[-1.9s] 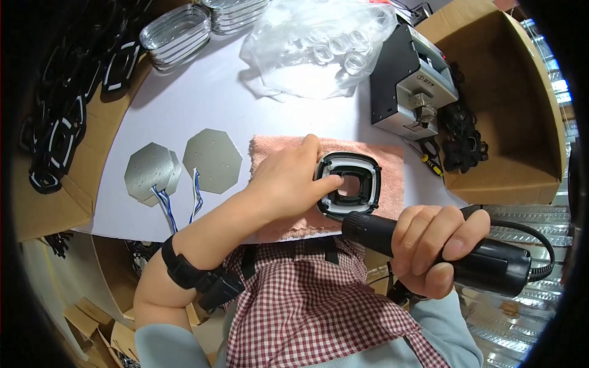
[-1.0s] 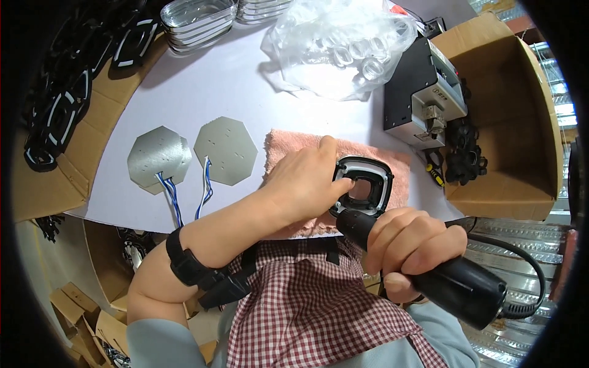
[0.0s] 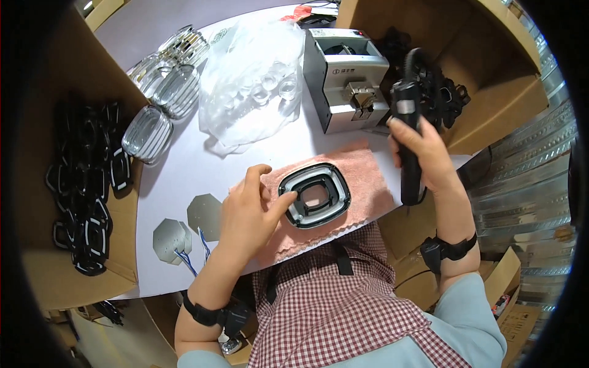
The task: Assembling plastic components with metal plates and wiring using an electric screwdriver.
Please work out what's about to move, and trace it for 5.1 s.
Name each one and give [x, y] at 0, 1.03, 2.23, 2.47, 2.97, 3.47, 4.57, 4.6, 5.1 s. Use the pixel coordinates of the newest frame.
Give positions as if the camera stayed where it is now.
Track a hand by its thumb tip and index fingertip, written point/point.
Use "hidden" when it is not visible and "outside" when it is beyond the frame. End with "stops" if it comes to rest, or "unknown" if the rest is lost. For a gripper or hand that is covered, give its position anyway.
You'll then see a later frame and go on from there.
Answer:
black electric screwdriver: [409, 145] [358, 161] stops
orange patterned tote bag: hidden [510, 315] [501, 309] [501, 311] [499, 320] [519, 306] [457, 289] [454, 290] [453, 303]
left hand: [290, 197]/[265, 171] [331, 229]/[334, 199] [377, 243]/[378, 230] [382, 249]/[384, 235] [379, 254]/[381, 242] [408, 275]/[408, 261] [345, 316]/[361, 311] [342, 322]/[358, 318] [345, 333]/[357, 332]
right hand: [391, 122]/[394, 126] [434, 273]/[439, 264] [479, 307]/[475, 311] [485, 315]/[483, 314] [509, 321]/[511, 320] unknown

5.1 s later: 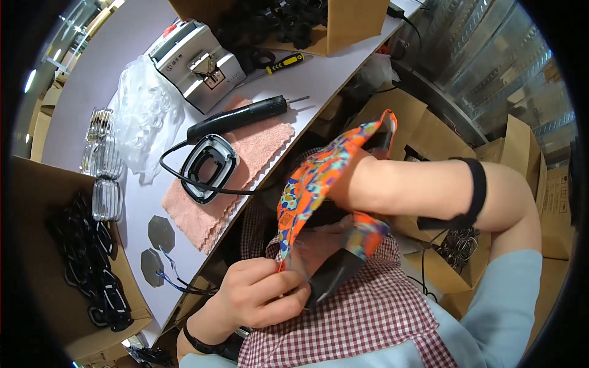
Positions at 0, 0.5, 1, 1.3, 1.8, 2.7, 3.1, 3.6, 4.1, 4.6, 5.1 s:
orange patterned tote bag: [331, 212] [337, 217] [338, 224] [341, 217] [334, 197] [328, 196] [336, 206] [337, 200] [332, 199] [329, 201] [335, 190]
green and white drink carton: hidden hidden hidden hidden hidden hidden hidden hidden hidden [395, 154] [347, 39]
left hand: [297, 293]/[304, 290] [300, 293]/[307, 290] [302, 300]/[309, 296] [301, 297]/[309, 290] [319, 287]/[309, 287] [289, 271]/[287, 266] [291, 275]/[292, 274] [296, 277]/[300, 274] [294, 277]/[297, 270] [296, 266]/[294, 261] [300, 264]/[299, 255]
right hand: [335, 194]/[315, 188] [337, 222]/[336, 194] [354, 239]/[334, 231] [363, 220]/[347, 210] [335, 188]/[332, 179] [374, 204]/[348, 178] [369, 187]/[362, 169] [366, 185]/[361, 177] [342, 189]/[323, 172] [428, 168]/[428, 132] [367, 55]/[373, 44]

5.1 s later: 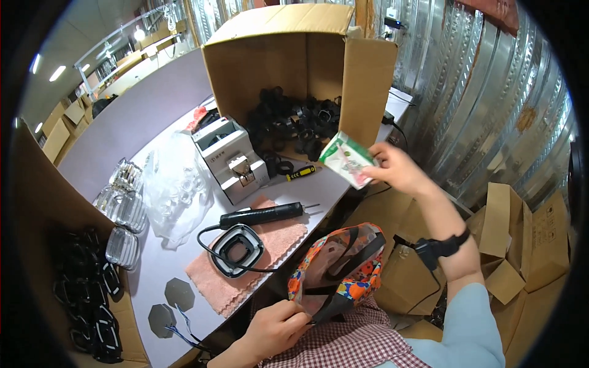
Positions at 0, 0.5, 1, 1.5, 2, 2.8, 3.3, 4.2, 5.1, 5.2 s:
orange patterned tote bag: [336, 272] [338, 271] [349, 263] [504, 216] [521, 234] hidden hidden hidden hidden hidden
green and white drink carton: [348, 160] [321, 171] [332, 169] [332, 169] [332, 169] [327, 163] [265, 221] [269, 198] [331, 175] [325, 174]
pink striped straw: hidden hidden hidden hidden hidden hidden hidden [265, 212] [256, 236] [249, 242]
clear straw wrapper: hidden hidden hidden hidden hidden hidden hidden [265, 212] [258, 224] [246, 226]
left hand: [307, 328]/[307, 320] [306, 327]/[308, 318] [311, 313]/[314, 307] [334, 298]/[341, 289] [343, 298]/[346, 288] [286, 273]/[284, 258] [275, 221]/[264, 194] [273, 231]/[268, 221] [256, 244]/[255, 245] [253, 234]/[255, 235]
right hand: [361, 171]/[366, 159] [320, 188]/[329, 167] [341, 314]/[328, 290] [526, 189]/[528, 191] [515, 232]/[517, 226] [337, 177]/[331, 144] [332, 251]/[295, 211] [274, 241]/[265, 189] [328, 191]/[327, 165] [326, 188]/[326, 159]

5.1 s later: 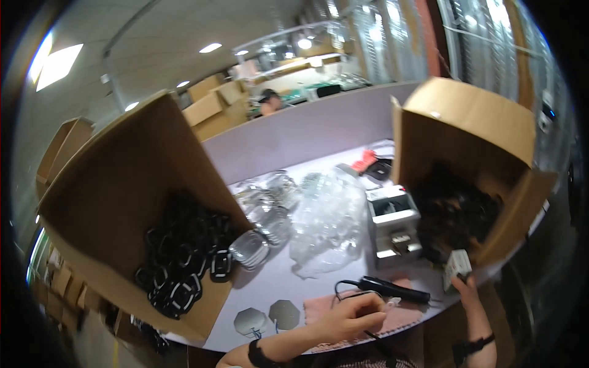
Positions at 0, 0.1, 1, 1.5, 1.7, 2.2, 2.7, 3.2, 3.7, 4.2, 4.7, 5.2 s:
pink striped straw: [385, 311] [376, 313] [399, 329] [441, 285] [432, 305] [415, 312] [461, 298] [463, 255] [461, 261] [455, 269] hidden hidden
clear straw wrapper: [391, 303] [382, 300] [406, 313] [464, 255] [451, 285] [480, 293] hidden hidden hidden hidden hidden hidden
left hand: [381, 318]/[379, 316] [384, 310]/[384, 309] [402, 336]/[392, 336] [390, 359]/[404, 344] [406, 326]/[401, 317] [406, 332]/[400, 337] [432, 331]/[428, 302] [444, 288]/[447, 244] [445, 282]/[450, 249] [444, 285]/[448, 253] [443, 269]/[455, 264] [445, 273]/[457, 266]
right hand: [448, 282]/[458, 256] [449, 281]/[460, 253] [402, 314]/[405, 316] [463, 257]/[450, 271] [444, 286]/[434, 289] [492, 276]/[473, 283] [463, 298]/[456, 292] [461, 258]/[461, 253] [457, 265]/[459, 258] [453, 271]/[453, 266] [449, 272]/[450, 264] [443, 282]/[451, 260]

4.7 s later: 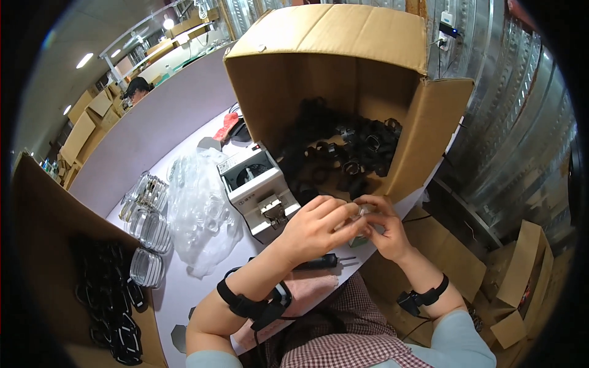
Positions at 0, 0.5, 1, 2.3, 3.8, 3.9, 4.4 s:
green and white drink carton: [361, 224] [364, 225] [365, 220] [351, 343] [335, 330] [332, 331] [311, 334]
pink striped straw: hidden hidden hidden hidden [349, 361] [346, 362] [326, 365]
left hand: [344, 230]/[358, 222] [349, 235]/[361, 225] [355, 238]/[360, 229] [278, 363]/[264, 343] [236, 323]/[230, 317] [236, 323]/[231, 317] [242, 322]/[237, 318]
right hand: [358, 229]/[355, 219] [354, 240]/[354, 214] [347, 246]/[357, 201] [338, 360]/[335, 316] [337, 348]/[316, 311] [335, 350]/[313, 310] [306, 354]/[287, 307]

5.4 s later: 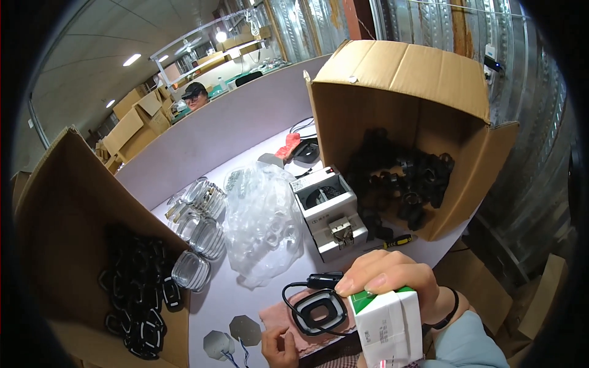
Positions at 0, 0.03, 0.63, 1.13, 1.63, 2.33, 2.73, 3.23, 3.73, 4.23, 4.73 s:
green and white drink carton: [387, 325] [385, 325] [393, 326] [396, 326] [394, 328] [421, 316] [429, 248] [420, 239] [416, 244] stops
pink striped straw: [383, 363] [381, 364] [387, 364] [391, 364] [389, 365] [416, 356] [418, 262] [410, 246] [415, 246] stops
right hand: [368, 330]/[373, 290] [368, 328]/[373, 289] [377, 327]/[381, 290] [382, 324]/[384, 287] [378, 330]/[383, 289] [400, 356]/[408, 267] [411, 270]/[430, 228] [403, 256]/[432, 214] outside [352, 336]/[357, 333] [357, 324]/[361, 307]

